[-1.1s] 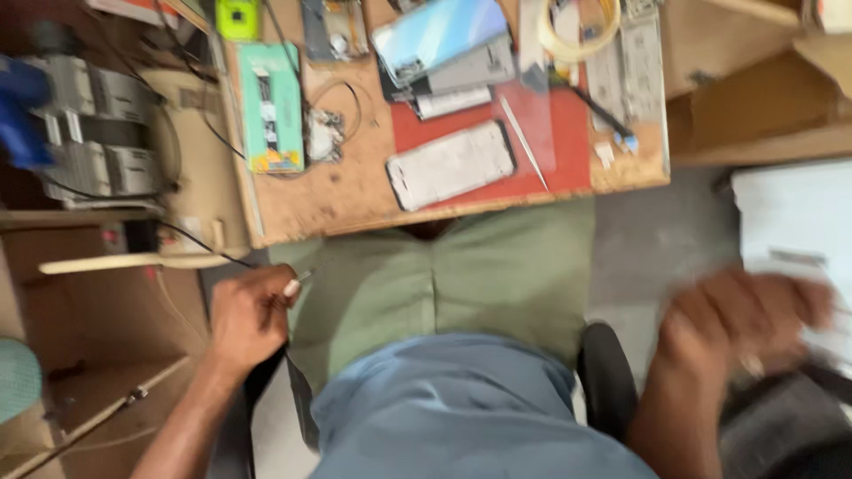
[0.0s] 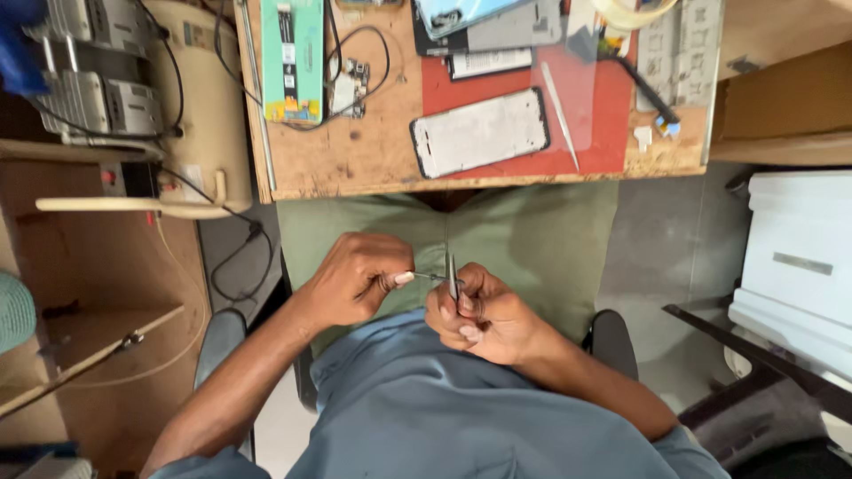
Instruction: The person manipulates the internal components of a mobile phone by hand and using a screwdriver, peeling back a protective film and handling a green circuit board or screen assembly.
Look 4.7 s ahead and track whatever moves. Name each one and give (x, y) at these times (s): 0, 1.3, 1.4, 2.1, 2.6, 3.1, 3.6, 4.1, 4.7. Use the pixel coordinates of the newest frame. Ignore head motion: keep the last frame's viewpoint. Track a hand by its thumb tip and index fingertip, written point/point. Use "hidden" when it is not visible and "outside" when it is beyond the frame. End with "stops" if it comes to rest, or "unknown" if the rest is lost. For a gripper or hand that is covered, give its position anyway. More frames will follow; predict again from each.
blue-handled electric screwdriver tool: (418, 275) (375, 244) (339, 228) (421, 253) (431, 248) (434, 309) (426, 285) (439, 259) (446, 285)
metal tweezers: (451, 278) hidden hidden (442, 271) (455, 282) (446, 314) (470, 302) (490, 292) (464, 304)
left hand: (409, 277)/(389, 274) (368, 246)/(360, 246) (343, 241)/(332, 245) (411, 257)/(410, 263) (418, 251)/(427, 262) (440, 311)/(411, 292) (425, 297)/(417, 287) (429, 266)/(400, 289) (442, 289)/(416, 295)
right hand: (466, 298)/(456, 316) (530, 301)/(533, 316) (617, 280)/(618, 296) (458, 268)/(428, 286) (471, 279)/(446, 301) (460, 330)/(464, 344) (539, 325)/(538, 332) (510, 283)/(477, 291) (483, 291)/(467, 332)

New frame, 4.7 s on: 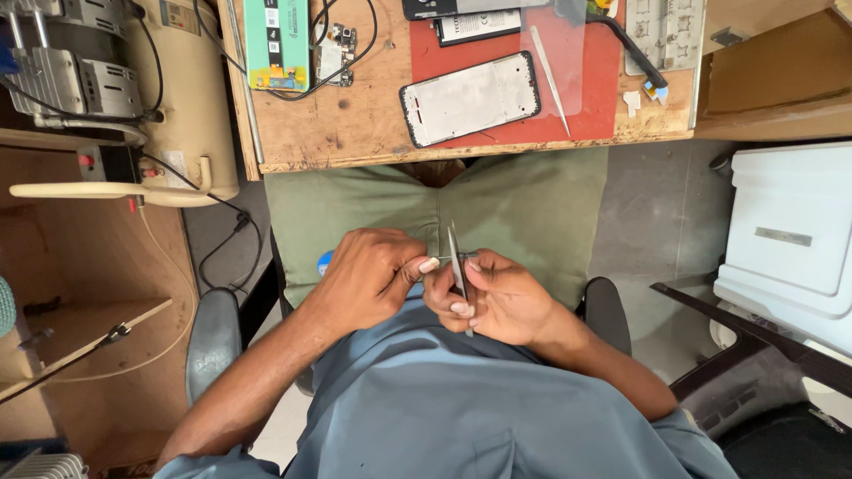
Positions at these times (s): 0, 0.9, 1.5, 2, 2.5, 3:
blue-handled electric screwdriver tool: (439, 259) (438, 291) (395, 217) (416, 229) (412, 220) (452, 225)
metal tweezers: (458, 266) (454, 295) (674, 291) (573, 202) (604, 45) (625, 59)
left hand: (436, 263)/(410, 271) (440, 295)/(412, 276) (379, 230)/(357, 241) (408, 235)/(373, 256) (410, 224)/(385, 259) (452, 200)/(472, 203)
right hand: (477, 263)/(462, 306) (468, 316)/(477, 340) (640, 261)/(620, 264) (564, 185)/(544, 175) (622, 70)/(610, 35) (440, 257)/(439, 207)

